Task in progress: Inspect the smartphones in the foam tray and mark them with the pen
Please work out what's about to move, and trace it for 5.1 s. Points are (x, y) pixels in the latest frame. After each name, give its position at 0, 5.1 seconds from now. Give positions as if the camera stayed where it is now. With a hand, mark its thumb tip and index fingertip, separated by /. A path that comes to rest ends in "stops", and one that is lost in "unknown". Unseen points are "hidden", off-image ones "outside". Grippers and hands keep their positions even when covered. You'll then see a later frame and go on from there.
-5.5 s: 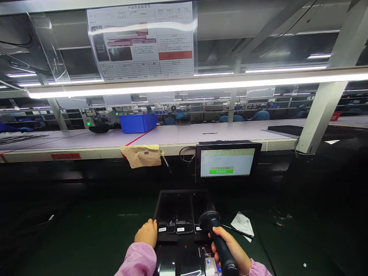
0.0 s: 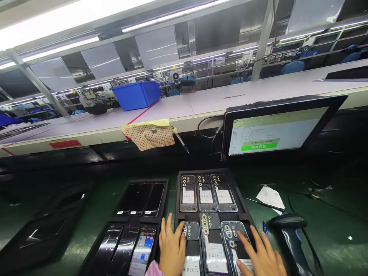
black foam tray of back-up phones: (210, 219) (213, 227)
stack of three dark smartphones: (214, 247) (219, 261)
left hand: (179, 235)/(183, 224) (196, 257)/(193, 238)

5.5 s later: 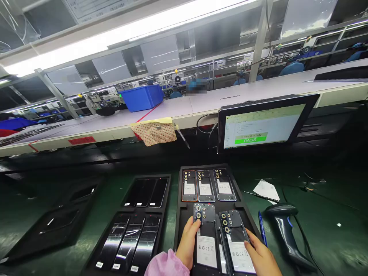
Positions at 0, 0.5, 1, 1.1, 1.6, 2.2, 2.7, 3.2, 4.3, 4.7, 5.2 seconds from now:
stack of three dark smartphones: (219, 239) (222, 246) (222, 248) (218, 249) (214, 250) (214, 237) (214, 234) (214, 239) stops
left hand: (200, 220)/(203, 217) (198, 220)/(201, 221) (199, 226)/(202, 228) (199, 230)/(205, 237) (198, 239)/(202, 237) (215, 254)/(211, 237) (199, 231)/(197, 222) (193, 228)/(198, 231) stops
right hand: (245, 239)/(241, 229) (243, 235)/(241, 227) (240, 235)/(240, 228) (228, 235)/(229, 229) (225, 245)/(226, 233) (237, 238)/(232, 231) (236, 224)/(228, 220) (229, 227)/(227, 218) (231, 232)/(230, 212) (230, 236)/(229, 212) (234, 244)/(230, 212)

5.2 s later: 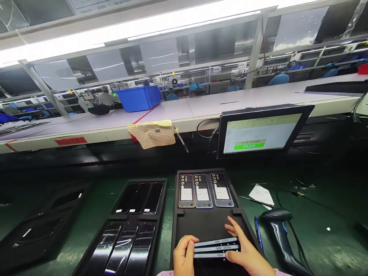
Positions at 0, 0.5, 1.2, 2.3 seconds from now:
stack of three dark smartphones: (215, 248) (211, 249) (211, 248) (208, 242)
left hand: (193, 239)/(198, 242) (192, 238)/(198, 242) (192, 238)/(198, 241) (192, 230)/(203, 237)
right hand: (233, 253)/(228, 218) (227, 258)/(219, 256) (222, 256)/(214, 245) (203, 256)/(206, 239)

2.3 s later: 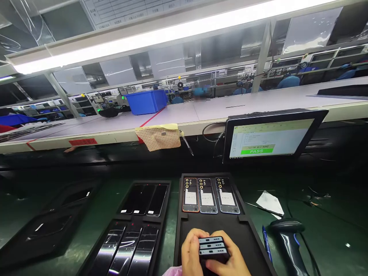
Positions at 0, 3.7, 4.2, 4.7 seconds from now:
stack of three dark smartphones: (213, 248) (220, 264) (219, 256) (219, 256)
right hand: (207, 263)/(210, 246) (233, 247)/(215, 243) (229, 241)/(214, 240) (228, 243)/(215, 240)

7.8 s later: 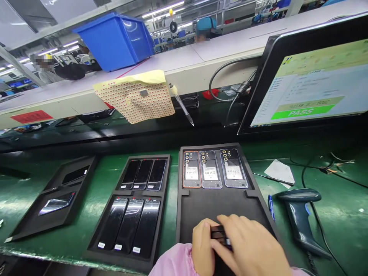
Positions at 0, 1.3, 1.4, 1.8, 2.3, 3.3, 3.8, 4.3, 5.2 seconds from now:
stack of three dark smartphones: (221, 239) (217, 232) (226, 234) (219, 234) (223, 236) (232, 253) (235, 256) (229, 220) (217, 244)
left hand: (207, 222)/(221, 233) (191, 220)/(202, 221) (190, 221)/(199, 221) (192, 219)/(201, 225) (188, 220)/(194, 221) (208, 239)/(227, 237) (207, 251)/(225, 242) (206, 224)/(208, 211) unknown
right hand: (217, 236)/(218, 223) (216, 246)/(220, 214) (198, 258)/(202, 216) (218, 249)/(213, 212) (215, 240)/(208, 219) (261, 255)/(229, 225) unknown

